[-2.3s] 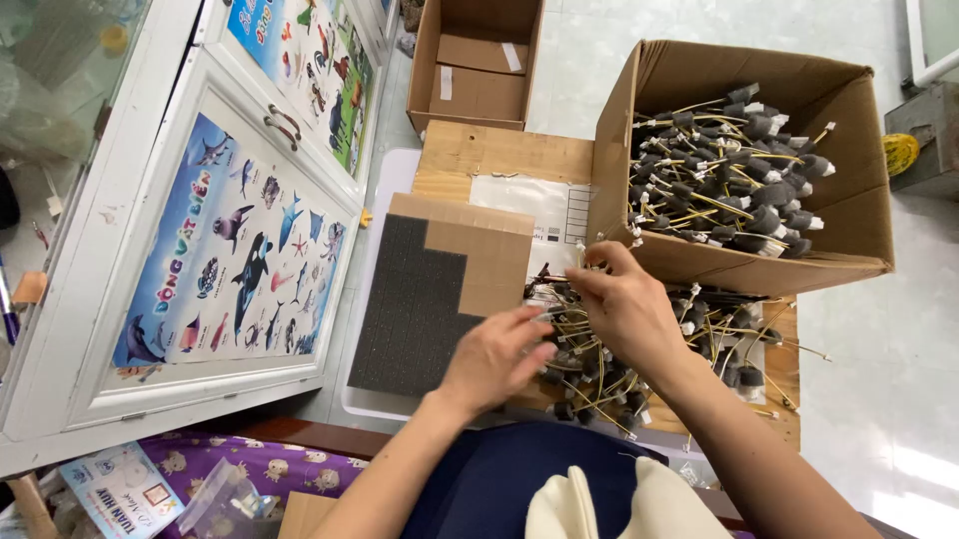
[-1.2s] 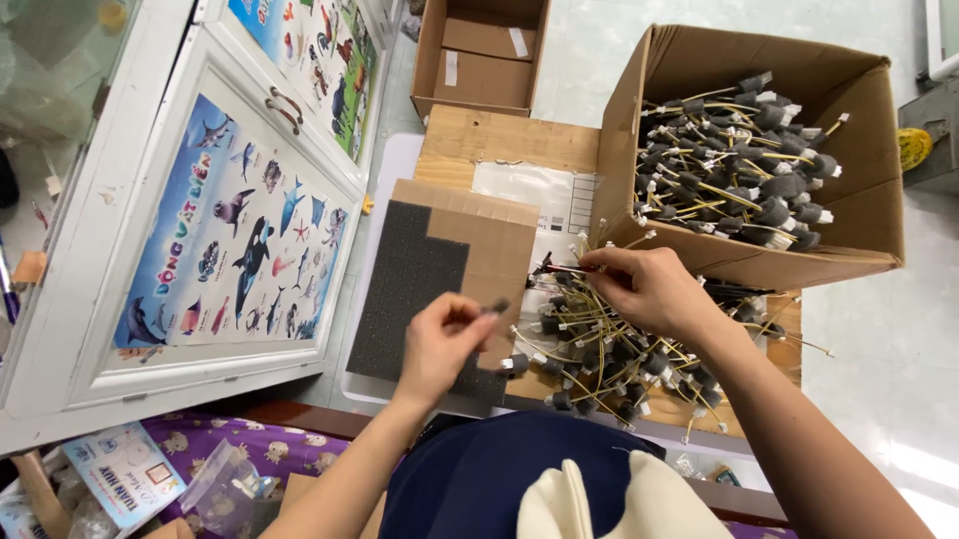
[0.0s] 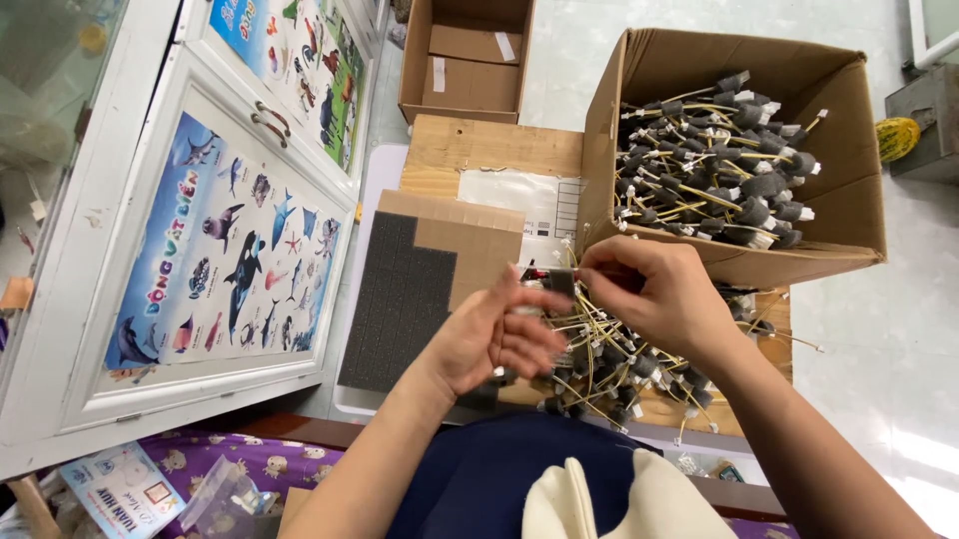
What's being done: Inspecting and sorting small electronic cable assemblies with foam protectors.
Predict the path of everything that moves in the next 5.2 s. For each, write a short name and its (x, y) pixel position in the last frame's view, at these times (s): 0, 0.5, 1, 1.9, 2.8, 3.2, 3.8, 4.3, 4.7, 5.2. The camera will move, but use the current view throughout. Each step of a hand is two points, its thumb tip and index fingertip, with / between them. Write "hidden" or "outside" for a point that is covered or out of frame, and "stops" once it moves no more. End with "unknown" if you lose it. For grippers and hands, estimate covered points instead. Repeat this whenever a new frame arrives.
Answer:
yellow cable with white connectors and foam sleeve: (581, 275) (577, 307) (585, 315) (637, 277) hidden hidden hidden hidden hidden hidden
yellow cable with white connectors and foam sleeve: hidden hidden hidden hidden (571, 304) (556, 273) (557, 271) (565, 272) (562, 274) (571, 274)
small gray foam strip: (562, 287) (556, 307) (564, 313) (612, 276) hidden hidden hidden hidden hidden hidden
small gray foam strip: hidden hidden hidden hidden hidden hidden hidden (504, 336) (548, 301) (552, 283)
left hand: (499, 266)/(561, 310) (552, 316)/(553, 264) (558, 342)/(550, 256) (561, 318)/(547, 258) (569, 287)/(568, 283) (526, 249)/(524, 269) (485, 406)/(493, 373) (501, 364)/(498, 349) (531, 311)/(526, 296) (543, 293)/(538, 290)
right hand: (590, 276)/(591, 267) (588, 318)/(586, 305) (590, 316)/(594, 322) (647, 276)/(642, 268) (580, 315)/(565, 289) (559, 276)/(563, 267) (558, 277)/(555, 261) (570, 278)/(571, 274) (563, 273)/(562, 265) (571, 279)/(569, 270)

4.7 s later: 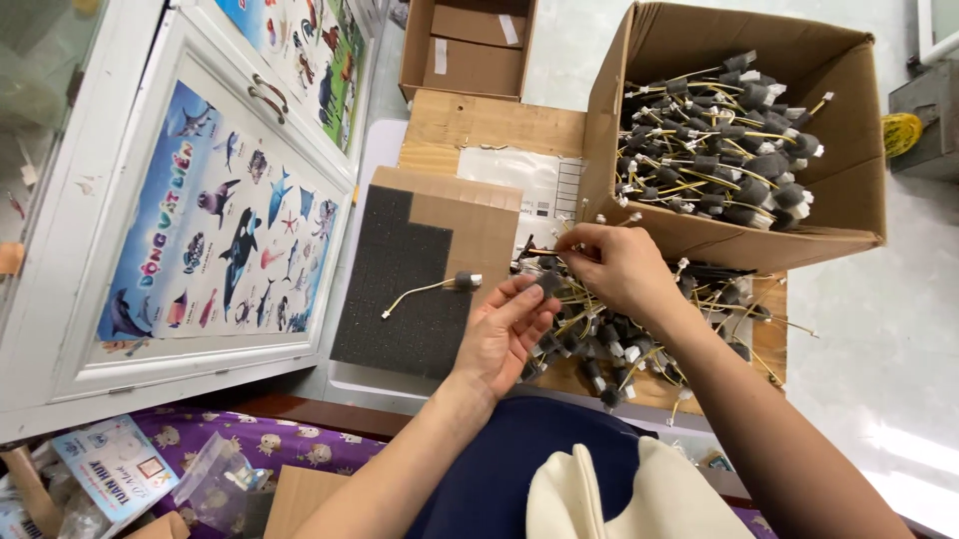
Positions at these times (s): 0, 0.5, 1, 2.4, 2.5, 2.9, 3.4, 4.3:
yellow cable with white connectors and foam sleeve: (563, 255) (572, 254) (574, 253) (568, 310) (576, 302) (671, 271) hidden hidden
yellow cable with white connectors and foam sleeve: hidden hidden hidden hidden hidden hidden (598, 311) (558, 250)
small gray foam strip: (548, 281) (553, 264) (554, 261) (550, 307) (552, 293) (695, 198) hidden hidden
left hand: (531, 291)/(526, 276) (543, 274)/(538, 271) (523, 269)/(540, 288) (548, 317)/(556, 266) (555, 320)/(527, 238) (606, 352)/(611, 320) (554, 336)/(558, 291) (477, 365)/(484, 337)
right hand: (565, 254)/(564, 245) (572, 259)/(570, 251) (576, 257)/(581, 254) (568, 302)/(563, 313) (580, 289)/(572, 299) (704, 210)/(693, 220) (628, 291)/(610, 320) (565, 267)/(559, 253)

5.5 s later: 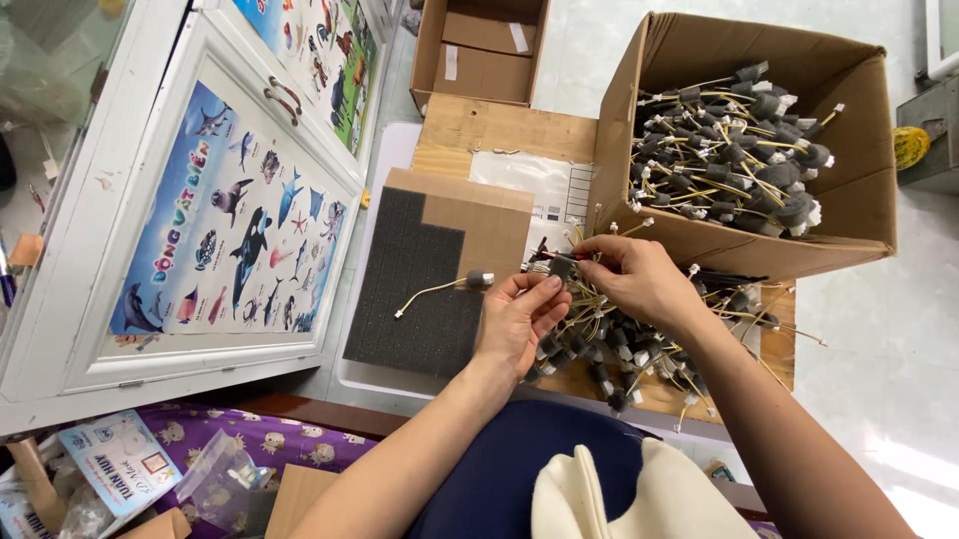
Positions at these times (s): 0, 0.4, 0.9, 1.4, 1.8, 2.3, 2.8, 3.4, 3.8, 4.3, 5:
yellow cable with white connectors and foam sleeve: (581, 258) (580, 259) (580, 274) (585, 298) (659, 251) hidden hidden hidden hidden hidden hidden
yellow cable with white connectors and foam sleeve: (442, 286) (442, 286) (442, 286) (442, 286) (445, 285) (448, 285) (504, 301) (586, 253) (587, 254) (584, 253) (585, 261)
small gray foam strip: (562, 269) (565, 269) (561, 276) (566, 299) (634, 250) hidden hidden hidden hidden hidden hidden
small gray foam strip: hidden hidden hidden hidden hidden (421, 209) (421, 209) (426, 206) (470, 229) (542, 266) (566, 265)
left hand: (551, 280)/(545, 279) (546, 270)/(544, 290) (565, 288)/(573, 255) (552, 302)/(546, 211) (515, 294)/(504, 232) (419, 304)/(411, 296) (494, 300)/(492, 298) (428, 214)/(429, 187) (424, 225)/(411, 205) (529, 275)/(516, 255) (561, 262)/(555, 271)
right hand: (581, 265)/(578, 255) (585, 267)/(592, 260) (592, 279)/(591, 278) (586, 297)/(588, 292) (661, 246)/(656, 247) (584, 245)/(567, 226) (518, 314)/(506, 313) (586, 264)/(587, 254) (586, 265)/(581, 245) (590, 265)/(584, 253) (591, 267)/(585, 257)

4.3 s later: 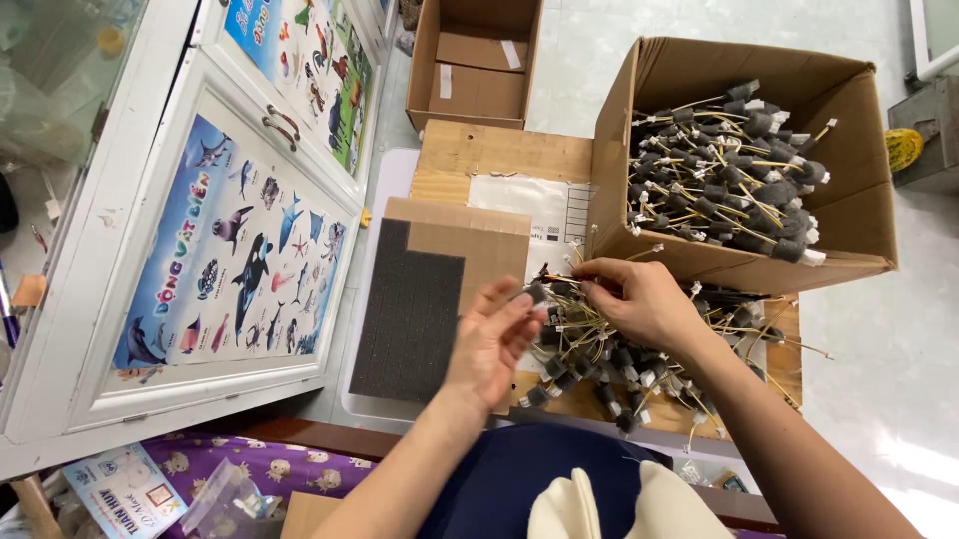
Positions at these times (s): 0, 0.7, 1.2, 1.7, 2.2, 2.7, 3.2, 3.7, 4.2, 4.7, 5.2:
yellow cable with white connectors and foam sleeve: (578, 279) (580, 286) (582, 304) (577, 316) (578, 325) (755, 177) hidden hidden hidden hidden hidden
yellow cable with white connectors and foam sleeve: hidden hidden hidden hidden hidden (591, 332) (580, 329) (567, 283) (566, 279) (573, 280) (575, 277)
small gray foam strip: (536, 295) (560, 292) (568, 309) (552, 314) (562, 329) hidden hidden hidden hidden hidden hidden
small gray foam strip: hidden hidden hidden hidden hidden hidden (454, 274) (454, 274) (466, 273) (478, 272) (558, 289)
left hand: (524, 302)/(511, 282) (556, 287)/(551, 295) (534, 288)/(565, 286) (506, 270)/(540, 250) (564, 341)/(546, 237) (598, 349)/(577, 336) (573, 317)/(569, 314) (536, 302)/(541, 310) (455, 286)/(460, 249) (481, 283)/(464, 277) (552, 297)/(547, 299)
right hand: (585, 289)/(579, 277) (585, 292)/(580, 281) (590, 299)/(589, 294) (585, 326)/(579, 308) (583, 317)/(581, 329) (744, 188)/(753, 168) (598, 342)/(589, 332) (576, 293)/(572, 274) (571, 292)/(564, 262) (575, 289)/(567, 266) (580, 287)/(573, 269)

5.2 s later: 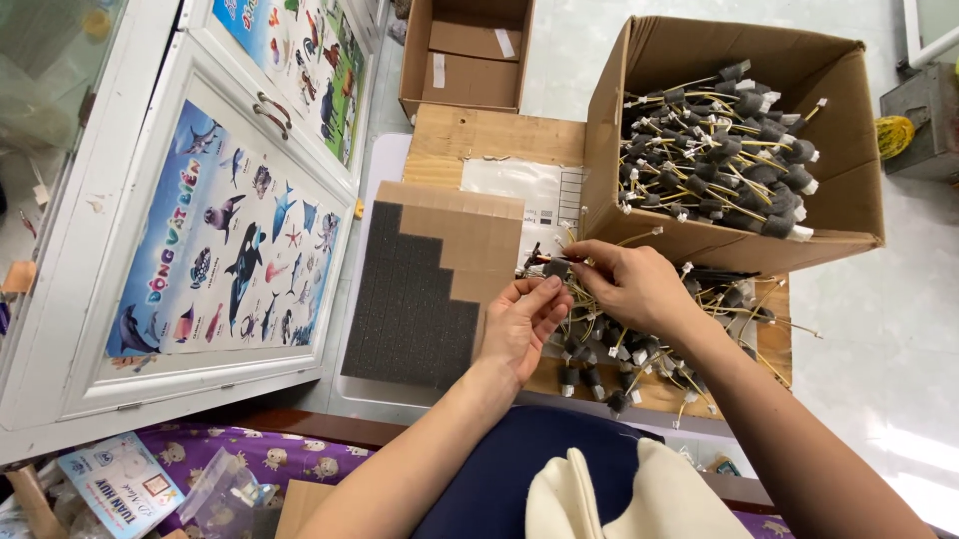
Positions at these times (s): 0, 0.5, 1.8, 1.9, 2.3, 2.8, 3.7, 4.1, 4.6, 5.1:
yellow cable with white connectors and foam sleeve: (572, 260) (581, 261) (581, 307) (590, 284) (721, 226) hidden hidden hidden hidden hidden
yellow cable with white connectors and foam sleeve: hidden hidden hidden hidden (594, 320) (572, 271) (572, 258) stops
small gray foam strip: (556, 271) (564, 270) (565, 305) (565, 277) (717, 175) hidden hidden hidden hidden hidden
small gray foam strip: hidden hidden hidden hidden (437, 252) (437, 252) (500, 275) (529, 286) (558, 270) (558, 262)
left hand: (550, 281)/(544, 283) (529, 266)/(543, 300) (564, 314)/(542, 221) (557, 304)/(526, 220) (569, 331)/(577, 328) (565, 283)/(578, 276) (442, 272)/(430, 243) (530, 288)/(521, 275) (553, 275)/(549, 277) (515, 256)/(553, 284)
right hand: (577, 271)/(571, 253) (585, 261)/(592, 263) (583, 299)/(580, 309) (594, 279)/(589, 285) (730, 198)/(731, 200) (582, 279)/(565, 252) (574, 270)/(573, 252) (574, 270)/(571, 261) (578, 269)/(575, 259) (580, 260)/(581, 256)

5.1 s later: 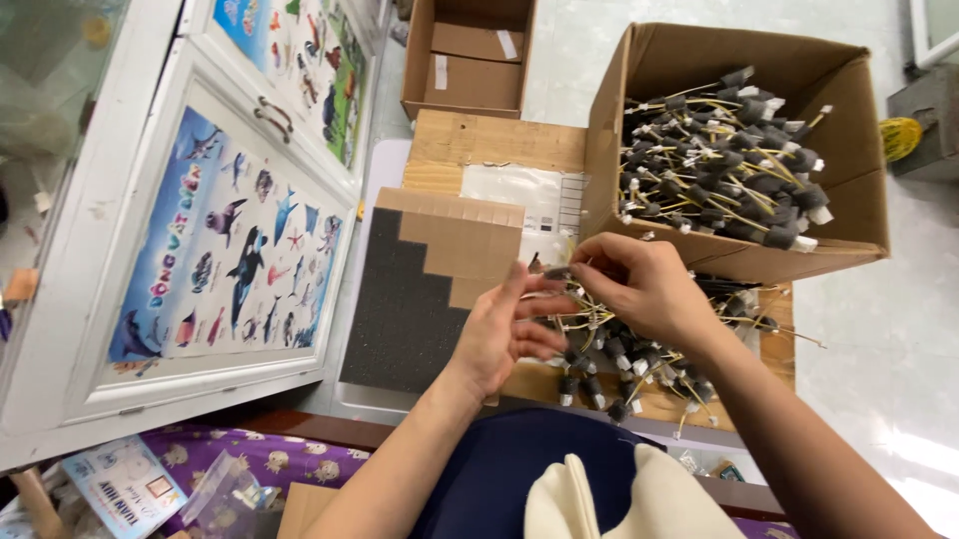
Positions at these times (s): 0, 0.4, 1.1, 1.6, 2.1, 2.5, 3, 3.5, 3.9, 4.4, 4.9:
yellow cable with white connectors and foam sleeve: (574, 271) (575, 285) (580, 307) hidden hidden hidden hidden hidden hidden hidden hidden
yellow cable with white connectors and foam sleeve: hidden hidden hidden (524, 313) (570, 257) (574, 265) (569, 268) (573, 267) (578, 264) (572, 269) (570, 267)
small gray foam strip: (556, 274) (554, 284) (562, 312) hidden hidden hidden hidden hidden hidden hidden hidden
small gray foam strip: hidden hidden hidden (426, 256) (426, 256) (448, 258) (477, 260) (506, 263) (561, 275) (558, 277) (557, 255)
left hand: (513, 266)/(552, 293) (551, 293)/(558, 261) (564, 318)/(550, 246) (511, 315)/(511, 305) (550, 245)/(552, 247) (444, 263)/(448, 231) (430, 272)/(424, 250) (495, 271)/(487, 258) (556, 285)/(552, 282) (556, 267)/(550, 275) (490, 234)/(559, 265)
right hand: (579, 270)/(580, 265) (579, 288)/(579, 282) (585, 302)/(582, 316) (747, 177)/(745, 138) (584, 260)/(579, 254) (574, 276)/(571, 254) (572, 279)/(570, 261) (581, 273)/(578, 262) (581, 268)/(579, 257) (580, 275)/(574, 261) (575, 267)/(579, 268)

